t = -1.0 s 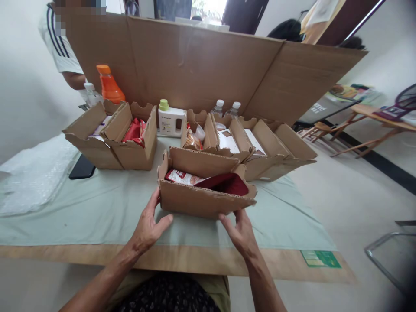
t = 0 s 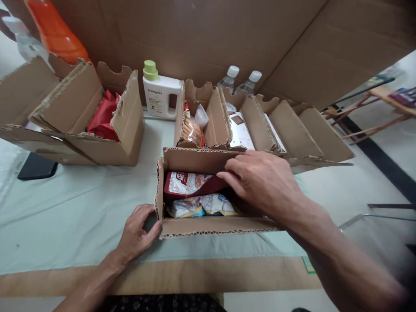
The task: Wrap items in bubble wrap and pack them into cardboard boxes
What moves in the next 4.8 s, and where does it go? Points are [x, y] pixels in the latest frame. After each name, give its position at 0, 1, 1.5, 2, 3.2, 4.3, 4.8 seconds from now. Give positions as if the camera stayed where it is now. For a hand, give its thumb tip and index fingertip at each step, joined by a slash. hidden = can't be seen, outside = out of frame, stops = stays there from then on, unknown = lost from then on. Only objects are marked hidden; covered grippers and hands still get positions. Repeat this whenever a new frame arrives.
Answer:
bubble wrap sheet: hidden hidden outside outside [169, 239] [151, 254] [139, 219]
left hand: [159, 219]/[160, 218] [161, 236]/[161, 208] outside outside [151, 255]/[157, 237] [131, 189]/[133, 172] [124, 257]/[127, 229]

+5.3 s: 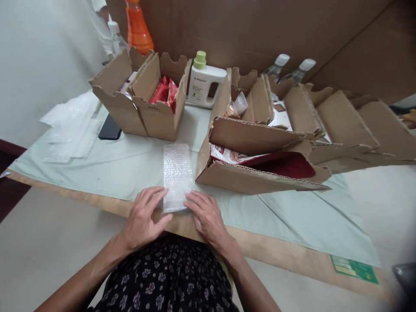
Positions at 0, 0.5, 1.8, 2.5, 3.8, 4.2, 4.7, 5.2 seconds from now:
cardboard box with maroon and white snack pouches: [257, 160] [257, 160] [257, 160] [257, 160] [257, 160] [255, 163] [228, 170] [175, 165]
bubble wrap sheet: [177, 178] [179, 178] [171, 199] [340, 205] [253, 177] [211, 99] stops
left hand: [168, 208]/[170, 190] [165, 197]/[167, 188] [162, 200]/[154, 179] [192, 203]/[196, 183] [191, 203]/[198, 194] [223, 188]/[209, 154] [189, 204]/[178, 174] [167, 219]/[143, 190]
right hand: [193, 207]/[180, 204] [184, 208]/[177, 202] [181, 204]/[175, 198] [339, 202]/[334, 188] [350, 158]/[306, 161] [276, 197]/[277, 186] [250, 214]/[252, 196] [210, 163]/[218, 139]

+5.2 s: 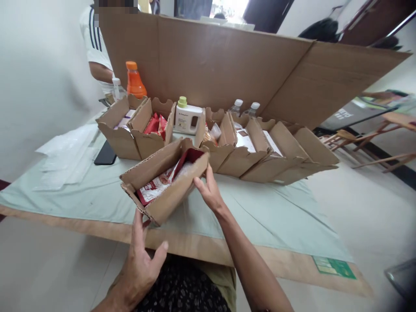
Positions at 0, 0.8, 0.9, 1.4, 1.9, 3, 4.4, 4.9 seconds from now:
cardboard box with maroon and white snack pouches: [167, 180] [177, 158] [181, 152] [188, 126] stops
cardboard box with red snack bags: [153, 127] [153, 127] [153, 127] [153, 127] [153, 128] [210, 173] [214, 167] [214, 167]
bubble wrap sheet: hidden hidden hidden hidden hidden hidden [72, 164] [190, 216]
left hand: [161, 235]/[138, 207] [180, 224]/[172, 195] [185, 211]/[177, 184] [189, 183]/[184, 161] [143, 208]/[146, 199] [174, 194]/[172, 179] [87, 171]/[86, 173] [184, 229]/[189, 222]
right hand: [194, 178]/[200, 159] [197, 174]/[193, 168] [201, 173]/[197, 169] [201, 173]/[194, 173] [156, 143]/[153, 133] [223, 200]/[225, 200] unknown

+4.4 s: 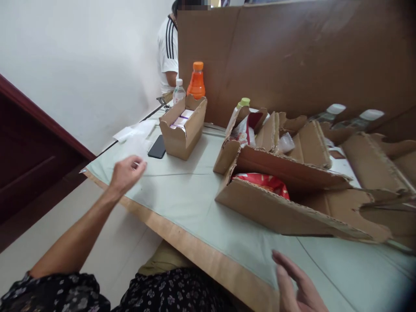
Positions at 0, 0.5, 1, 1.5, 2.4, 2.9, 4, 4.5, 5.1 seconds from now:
bubble wrap sheet: [135, 156] [232, 243] [231, 244] [232, 250] [241, 259] [238, 248] [237, 270] [380, 208] [252, 162]
left hand: [144, 164]/[143, 166] [225, 257]/[232, 251] [221, 247]/[232, 246] [205, 225]/[205, 225] outside/[247, 293] [226, 258]/[234, 240] [238, 270]/[234, 266] [227, 248]/[235, 245] [231, 251]/[242, 250]

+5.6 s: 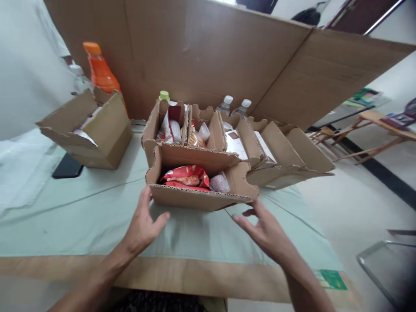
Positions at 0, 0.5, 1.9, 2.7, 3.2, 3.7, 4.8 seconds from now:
cardboard box with red snack bags: [198, 179] [118, 201] [245, 205] [89, 186] [94, 171] [125, 127] [125, 127]
cardboard box with white and purple packs: [88, 129] [88, 129] [88, 129] [88, 129] [88, 129] [88, 129] [106, 204]
left hand: [164, 209]/[152, 181] [106, 263]/[93, 244] [164, 237]/[149, 203] [115, 259]/[88, 239] [113, 243]/[93, 223] [134, 181]/[130, 158] [10, 243]/outside
right hand: [237, 212]/[239, 198] [160, 212]/[164, 194] [242, 257]/[281, 236] [127, 184]/[134, 159] [137, 187]/[139, 174] [147, 180]/[146, 174] [162, 195]/[161, 189]

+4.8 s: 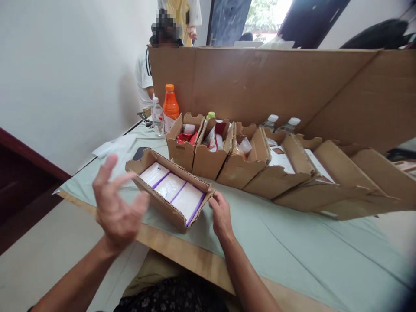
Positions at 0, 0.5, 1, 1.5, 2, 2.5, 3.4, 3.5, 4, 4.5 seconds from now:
cardboard box with white and purple packs: [170, 190] [216, 181] [227, 180] stops
bubble wrap sheet: hidden [115, 165] [112, 164] [128, 183] [214, 229] [217, 227] [242, 234] [242, 234] [211, 224] [211, 227]
left hand: [149, 188]/[138, 173] [177, 182]/[181, 174] [111, 174]/[109, 174] [146, 198]/[145, 204] [189, 241]/[194, 235] [193, 233]/[200, 225] [191, 218]/[191, 203] [197, 224]/[200, 215] [192, 220]/[195, 207] [189, 221]/[194, 216]
right hand: [208, 194]/[205, 190] [249, 198]/[240, 190] [259, 230]/[252, 225] [205, 239]/[207, 221] [258, 244]/[264, 230] [215, 239]/[211, 225] [290, 257]/[303, 251] [283, 254]/[297, 246] [225, 238]/[222, 228] [227, 240]/[221, 233]

